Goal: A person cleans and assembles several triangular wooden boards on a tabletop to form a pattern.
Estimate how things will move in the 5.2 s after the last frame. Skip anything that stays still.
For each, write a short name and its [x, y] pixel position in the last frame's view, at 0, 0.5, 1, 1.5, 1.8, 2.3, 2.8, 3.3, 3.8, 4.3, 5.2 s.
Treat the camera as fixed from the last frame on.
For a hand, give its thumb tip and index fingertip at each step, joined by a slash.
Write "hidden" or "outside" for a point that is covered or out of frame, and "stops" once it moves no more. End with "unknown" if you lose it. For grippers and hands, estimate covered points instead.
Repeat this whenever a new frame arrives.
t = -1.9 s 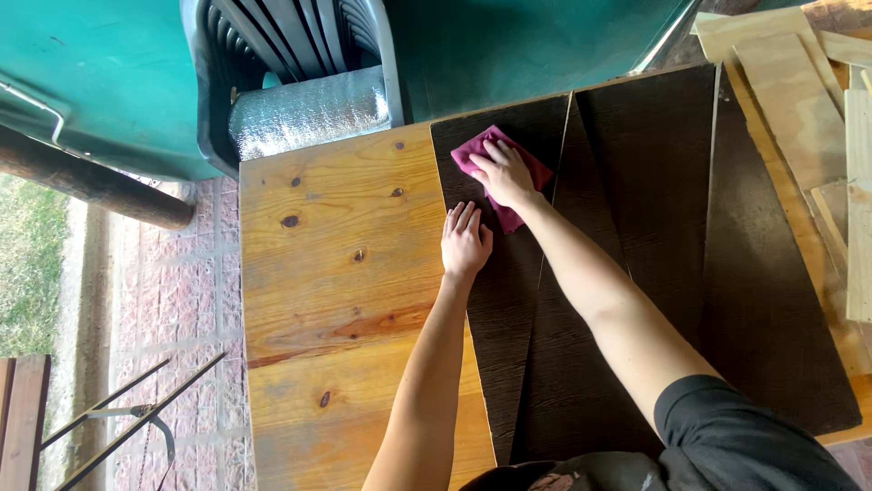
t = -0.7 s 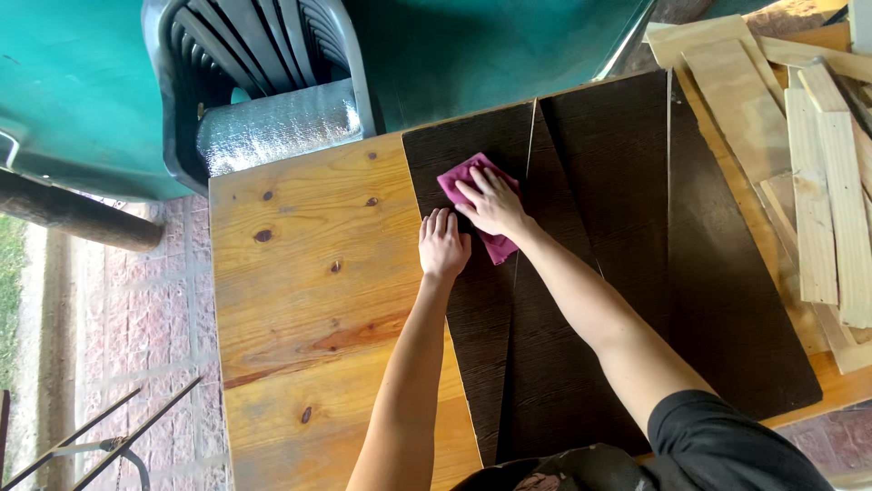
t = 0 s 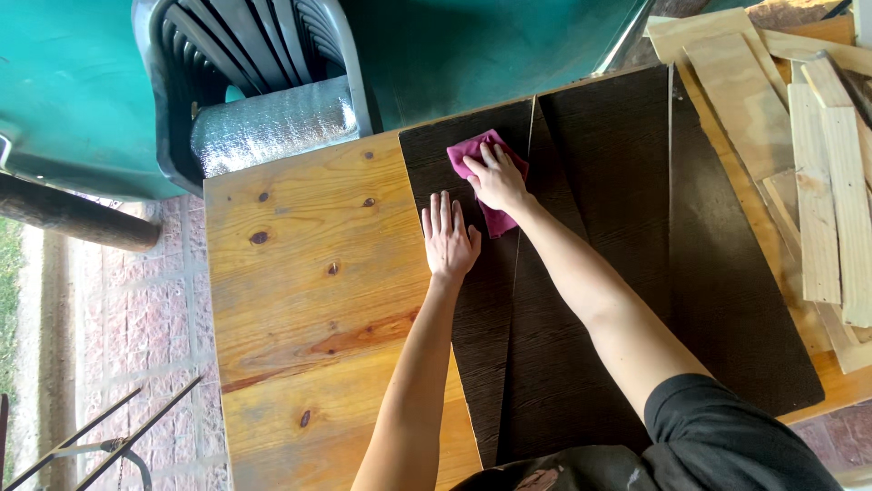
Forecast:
pink cleaning cloth: [488, 177] [496, 166] [500, 167] [486, 167] [485, 169] [421, 157] [437, 147] [441, 158] [502, 134] [502, 148] [500, 128]
right hand: [469, 177]/[463, 156] [475, 161]/[477, 142] [482, 161]/[483, 143] [467, 168]/[457, 148] [465, 169]/[456, 153] [409, 174]/[397, 161] [418, 150]/[412, 135] [429, 171]/[419, 156] [484, 126]/[491, 109] [490, 149]/[491, 130] [489, 119]/[493, 102]

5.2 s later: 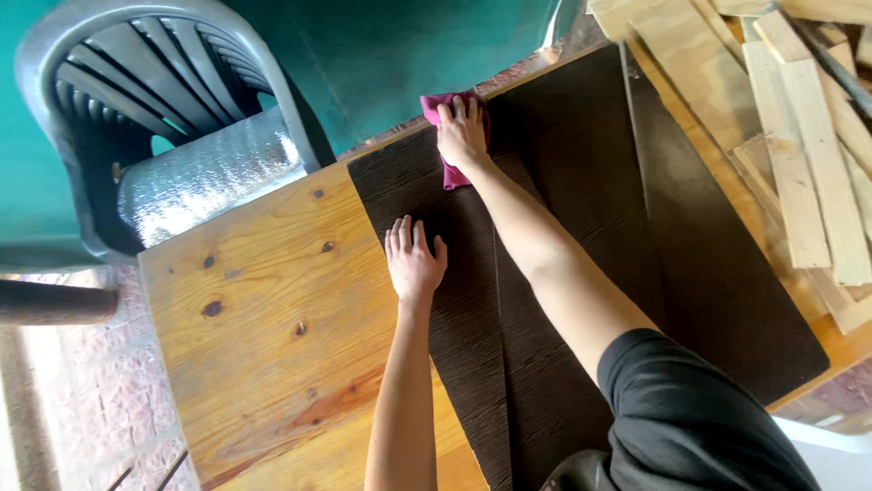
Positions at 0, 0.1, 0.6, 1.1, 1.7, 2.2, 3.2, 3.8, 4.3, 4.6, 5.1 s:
pink cleaning cloth: [454, 132] [452, 133] [404, 192] [452, 246] [537, 381] [605, 407] [610, 411] [716, 411] [856, 381] outside outside
left hand: [437, 237]/[420, 221] [437, 238]/[421, 222] [437, 238]/[423, 225] [465, 278]/[464, 268] [499, 410]/[496, 399] [524, 446]/[514, 432] [549, 437]/[539, 419] [622, 420]/[612, 393] [768, 366]/[758, 338] [820, 344]/[811, 316] [841, 306]/[835, 276]
right hand: [440, 125]/[442, 106] [438, 124]/[437, 106] [398, 206]/[385, 200] [444, 249]/[429, 249] [532, 373]/[509, 364] [597, 397]/[575, 385] [604, 404]/[587, 390] [712, 399]/[701, 377] [852, 367]/[845, 345] outside outside

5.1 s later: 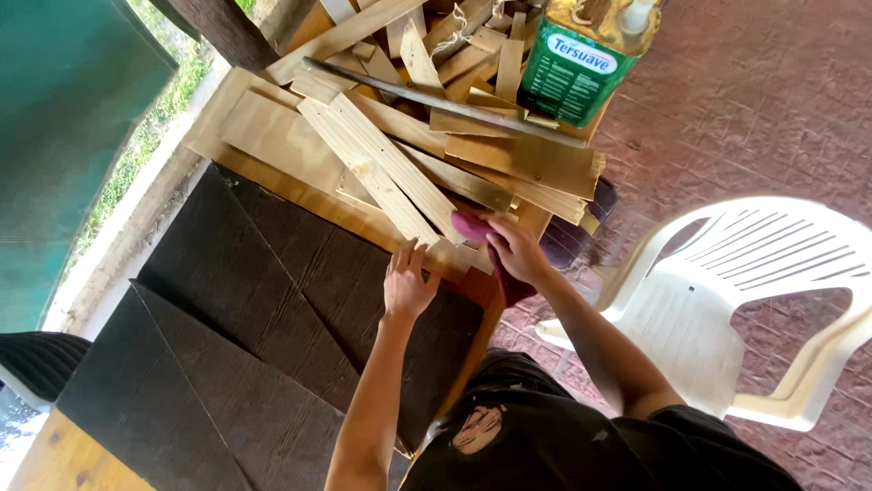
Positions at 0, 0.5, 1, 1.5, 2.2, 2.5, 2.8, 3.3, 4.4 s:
pink cleaning cloth: [490, 248] [468, 209] [471, 210] [485, 205] stops
left hand: [442, 263]/[427, 243] [439, 248]/[429, 227] [434, 250]/[421, 231] [407, 287]/[388, 271] [329, 440]/[313, 432] outside outside outside outside
right hand: [484, 236]/[481, 219] [456, 204]/[451, 186] [457, 212]/[450, 188] [431, 251]/[427, 233] [352, 393]/[343, 379] [339, 453]/[331, 437] [334, 489]/[327, 475] [319, 490]/[304, 475] outside

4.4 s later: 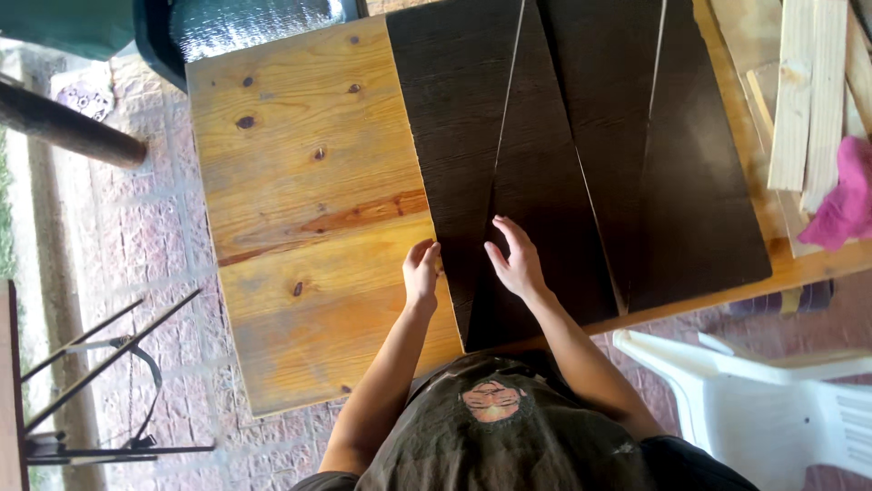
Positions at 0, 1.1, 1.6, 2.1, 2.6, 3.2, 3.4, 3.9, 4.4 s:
dark triangular wooden board: [456, 120] [467, 115] [458, 110] [457, 84] [458, 55] [419, 98] [388, 107] [306, 143] [287, 173]
left hand: [437, 242]/[431, 241] [433, 235]/[437, 233] [430, 188]/[439, 192] [436, 169]/[436, 183] [428, 187]/[438, 213] [399, 238]/[406, 262] [382, 257]/[351, 247] [334, 304]/[287, 280] [313, 315]/[268, 284]
right hand: [486, 242]/[492, 221] [479, 137]/[491, 152] [468, 148]/[482, 146] [474, 135]/[483, 130] [505, 132]/[500, 129] [473, 139]/[464, 137] [443, 148]/[435, 152] [352, 188]/[351, 194] [302, 202]/[306, 208]

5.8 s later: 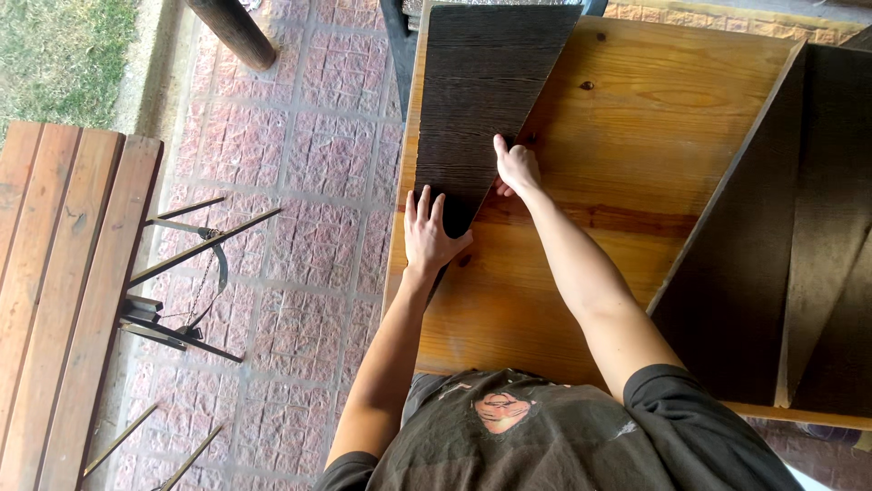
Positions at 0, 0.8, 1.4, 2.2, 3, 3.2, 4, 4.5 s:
dark triangular wooden board: [477, 105] [480, 108] [480, 108] [480, 115] [480, 135] stops
left hand: [469, 232]/[443, 194] [470, 237]/[445, 196] [471, 244]/[439, 200] [474, 245]/[441, 205] [579, 301]/[573, 286] [615, 315]/[608, 299] [634, 319]/[627, 302] [655, 324]/[651, 299]
right hand: [493, 137]/[497, 173] [492, 141]/[502, 179] [460, 199]/[469, 170] [463, 208]/[473, 184] [597, 295]/[604, 285] [640, 307]/[642, 298] [717, 328]/[707, 315] [722, 317]/[723, 304]

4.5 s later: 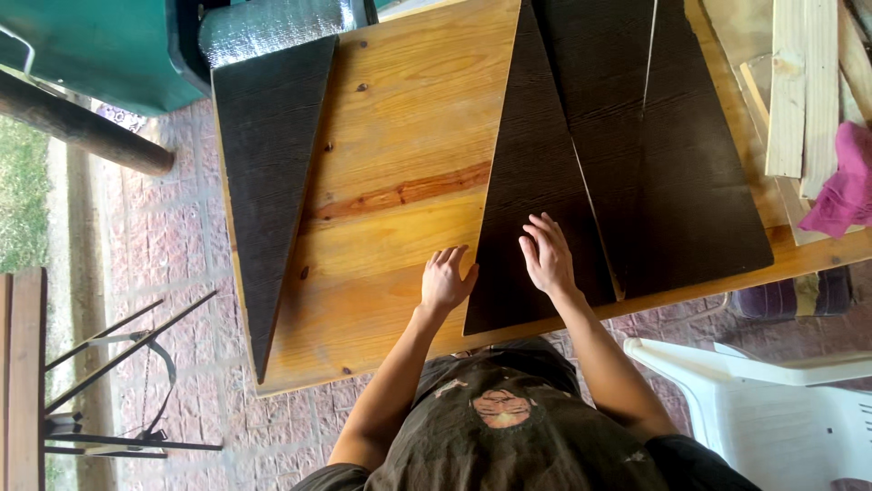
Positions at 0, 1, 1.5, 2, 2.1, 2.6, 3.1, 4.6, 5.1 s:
dark triangular wooden board: [537, 207] [531, 203] [526, 207] [529, 203] [529, 203] [522, 208] [526, 201] [428, 235] [406, 242]
left hand: [476, 265]/[467, 245] [516, 229]/[472, 221] [509, 213]/[474, 222] [496, 194]/[483, 216] [498, 192]/[484, 215] [480, 194]/[475, 221] [480, 201]/[478, 229] [369, 231]/[378, 255] [354, 243]/[339, 231]
right hand: [519, 237]/[523, 225] [526, 201]/[537, 174] [528, 199]/[537, 172] [527, 197]/[537, 170] [527, 196]/[538, 170] [545, 181]/[559, 157] [557, 160]/[557, 174] [443, 199]/[456, 217] [426, 201]/[440, 212]

